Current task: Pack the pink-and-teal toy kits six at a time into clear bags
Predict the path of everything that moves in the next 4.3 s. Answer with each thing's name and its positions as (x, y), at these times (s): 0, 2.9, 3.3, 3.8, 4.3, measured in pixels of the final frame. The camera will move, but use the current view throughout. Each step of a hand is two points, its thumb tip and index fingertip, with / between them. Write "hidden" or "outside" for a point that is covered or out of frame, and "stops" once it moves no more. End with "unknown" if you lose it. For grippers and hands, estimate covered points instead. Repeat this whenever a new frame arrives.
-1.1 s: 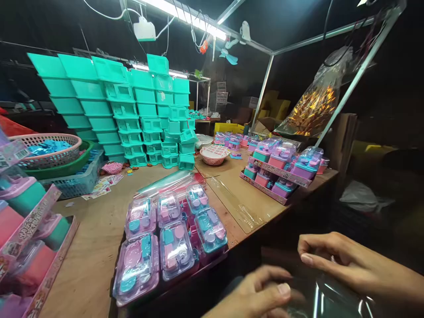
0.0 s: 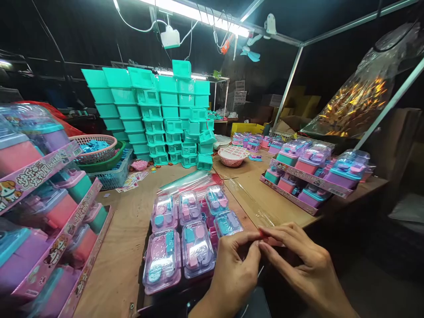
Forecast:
clear plastic bag: (260, 265) (364, 295) (323, 275) (275, 256) (217, 244)
left hand: (265, 239)/(278, 239) outside/(262, 238) (271, 301)/(285, 274) (218, 242)/(225, 256) (158, 231)/(164, 233)
right hand: (264, 243)/(260, 232) outside/(390, 213) (383, 185)/(353, 175) (334, 194)/(315, 179) (262, 202)/(262, 199)

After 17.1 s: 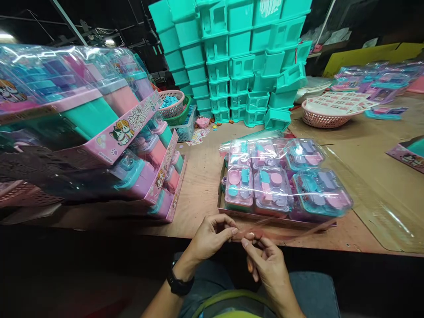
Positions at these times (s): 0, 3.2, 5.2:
clear plastic bag: (278, 190) (270, 180) (273, 189)
left hand: (245, 229)/(237, 232) (240, 226)/(230, 238) (241, 252)/(246, 258)
right hand: (243, 238)/(245, 240) (402, 294)/(372, 289) unknown

